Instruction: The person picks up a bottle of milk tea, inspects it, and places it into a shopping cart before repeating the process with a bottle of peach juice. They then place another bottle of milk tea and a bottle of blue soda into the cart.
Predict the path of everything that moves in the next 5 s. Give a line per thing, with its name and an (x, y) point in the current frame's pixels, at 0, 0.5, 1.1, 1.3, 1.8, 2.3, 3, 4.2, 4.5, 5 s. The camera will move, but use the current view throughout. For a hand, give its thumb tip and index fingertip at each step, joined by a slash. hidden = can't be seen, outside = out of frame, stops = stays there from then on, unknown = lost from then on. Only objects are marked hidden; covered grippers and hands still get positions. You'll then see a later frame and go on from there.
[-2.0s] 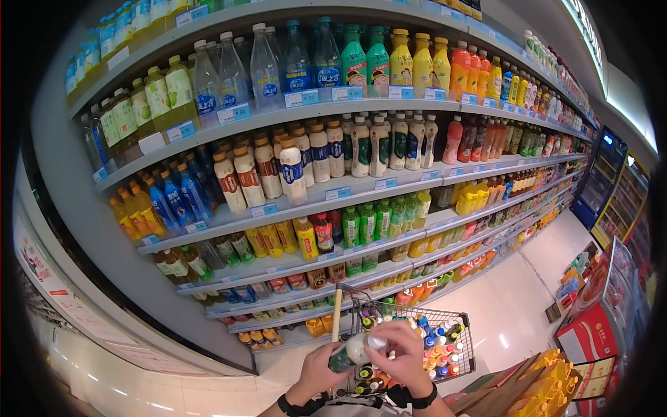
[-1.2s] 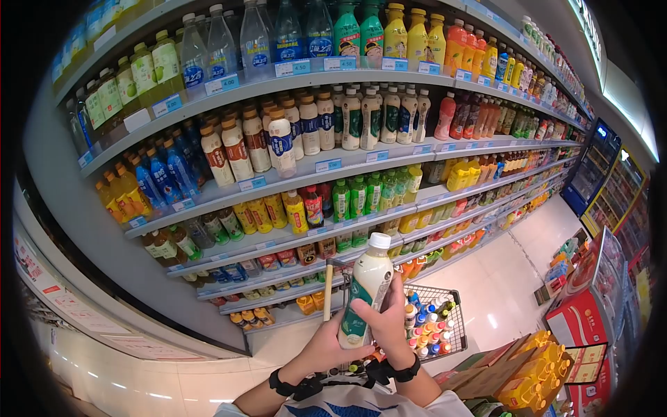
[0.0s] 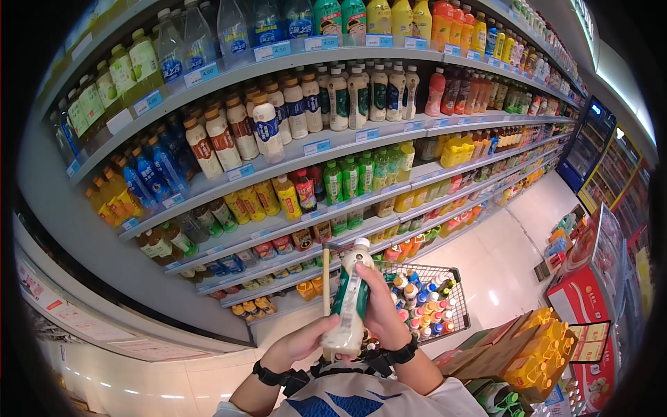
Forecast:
milk tea bottle with green label and white cap: (349, 301) (345, 300) (366, 271) (378, 273) (418, 193) (392, 99) (377, 100) stops
milk tea bottle with green label and white cap: hidden hidden hidden hidden hidden hidden hidden (416, 329) (413, 328) (348, 326)
left hand: (333, 315)/(359, 324) (319, 335)/(354, 323) (372, 310)/(357, 285) (370, 300)/(353, 282) (337, 301)/(327, 297) (333, 295)/(329, 299) (332, 295)/(326, 300) (333, 298)/(331, 302) (333, 304)/(326, 301) (347, 331)/(340, 303)
right hand: (361, 264)/(348, 262) (347, 291)/(363, 254) (350, 279)/(373, 260) (355, 279)/(371, 270) (400, 196)/(414, 184) (379, 103)/(394, 92) (379, 117)/(391, 100) (403, 340)/(412, 335) (412, 327)/(417, 327) (348, 332)/(354, 328)

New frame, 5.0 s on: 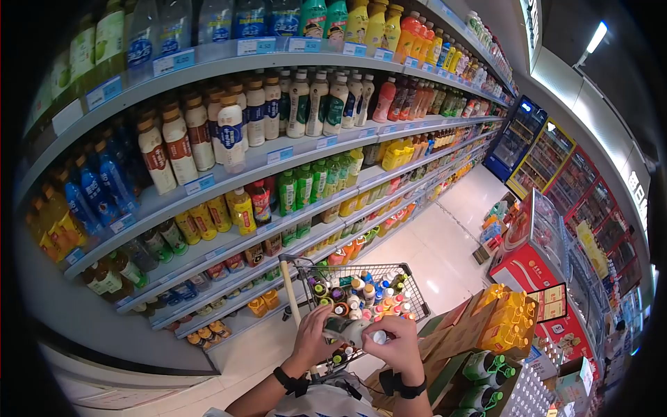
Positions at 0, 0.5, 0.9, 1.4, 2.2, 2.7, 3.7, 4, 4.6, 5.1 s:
milk tea bottle with green label and white cap: (352, 333) (309, 332) (310, 309) (314, 316) (321, 353) (333, 353) (350, 362) (366, 353) (367, 328) (348, 275)
left hand: (343, 339)/(331, 312) (305, 394)/(329, 371) (307, 370)/(298, 333) (308, 369)/(308, 346) (292, 396)/(326, 387) (312, 392)/(338, 379) (324, 366)/(360, 392) (354, 390)/(358, 366) (362, 360)/(348, 334) (331, 294)/(350, 299)
right hand: (363, 336)/(368, 331) (309, 365)/(298, 337) (284, 343)/(300, 317) (297, 352)/(314, 315) (335, 353)/(333, 310) (346, 350)/(345, 311) (376, 326)/(352, 320) (374, 344)/(386, 320) (387, 313)/(388, 297) (352, 273)/(349, 267)

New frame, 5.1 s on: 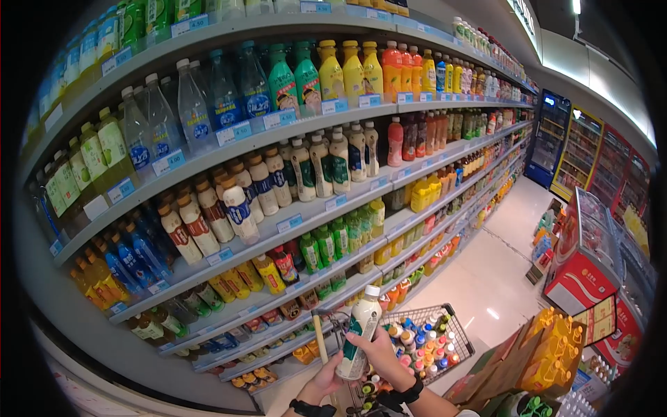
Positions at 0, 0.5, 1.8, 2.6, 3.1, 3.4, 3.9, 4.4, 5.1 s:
milk tea bottle with green label and white cap: (359, 334) (338, 170) (319, 177) stops
milk tea bottle with blue label and gold cap: hidden hidden hidden hidden hidden (404, 341) (402, 326) (421, 326) (393, 396)
left hand: (340, 352)/(361, 355) (336, 376)/(323, 369) (339, 374)/(324, 366) (335, 378)/(323, 371) (335, 377)/(324, 371) (334, 378)/(325, 373) (338, 376)/(324, 370) (344, 377)/(319, 364) outside/(397, 410)
right hand: (349, 336)/(352, 328) (325, 175)/(338, 164) (439, 342)/(438, 341) (439, 365)/(439, 366) (430, 380)/(430, 382) (415, 345)/(421, 334) (405, 341)/(410, 334) (430, 331)/(438, 320) (411, 390)/(404, 364)

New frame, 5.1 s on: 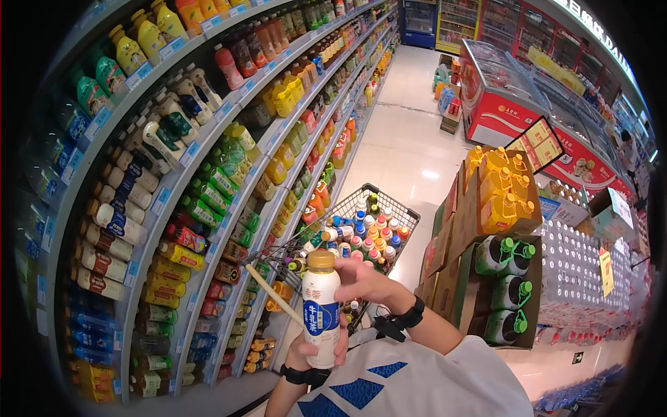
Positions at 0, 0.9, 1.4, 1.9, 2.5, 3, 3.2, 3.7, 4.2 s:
milk tea bottle with blue label and gold cap: (321, 311) (325, 287) (327, 286) (330, 273) (328, 258) (331, 285) (331, 259) (322, 274) (319, 283)
left hand: (318, 349)/(345, 321) (326, 334)/(348, 309) (339, 331)/(351, 303) (299, 276)/(368, 292) (351, 296)/(346, 275) (313, 309)/(354, 303) (358, 298)/(345, 270) (345, 315)/(346, 286) (333, 317)/(338, 298)
right hand: (332, 296)/(312, 271) (323, 300)/(303, 281) (326, 287)/(316, 251) (334, 266)/(322, 261) (311, 272)/(321, 222) (326, 281)/(309, 261) (309, 260)/(320, 229) (296, 266)/(300, 238) (294, 260)/(293, 241)

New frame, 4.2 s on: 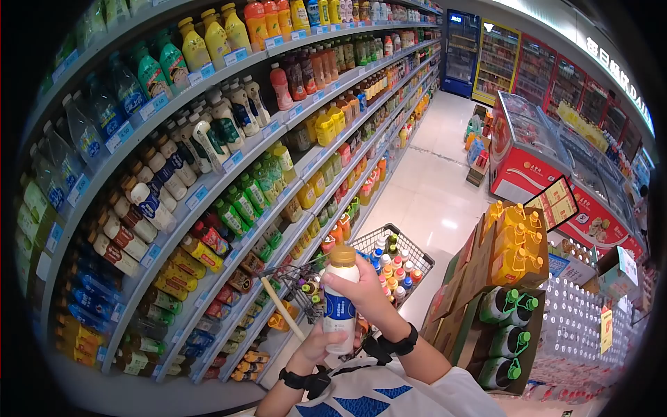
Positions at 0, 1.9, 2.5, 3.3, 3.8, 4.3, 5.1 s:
milk tea bottle with blue label and gold cap: (340, 302) hidden (183, 177) (163, 191) stops

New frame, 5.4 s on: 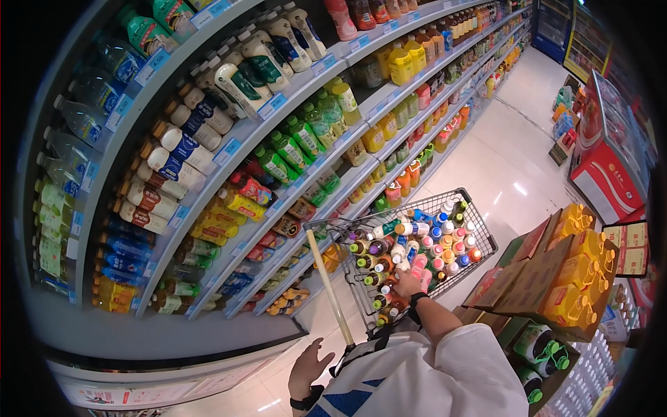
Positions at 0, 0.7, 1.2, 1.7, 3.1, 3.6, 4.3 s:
milk tea bottle with blue label and white cap: (401, 275) (402, 281) (370, 290) (304, 318) (305, 334) (314, 336) (318, 335)
left hand: (334, 355)/(320, 339) (341, 353)/(328, 339) (341, 345)/(330, 328) (333, 346)/(320, 322) (309, 366)/(323, 337) (284, 345)/(333, 356) (300, 380)/(338, 355)
right hand: (395, 287)/(396, 271) (399, 277)/(400, 269) (363, 292)/(365, 283) (308, 313)/(297, 285) (299, 312)/(291, 287) (318, 291)/(298, 306) (332, 318)/(328, 285)

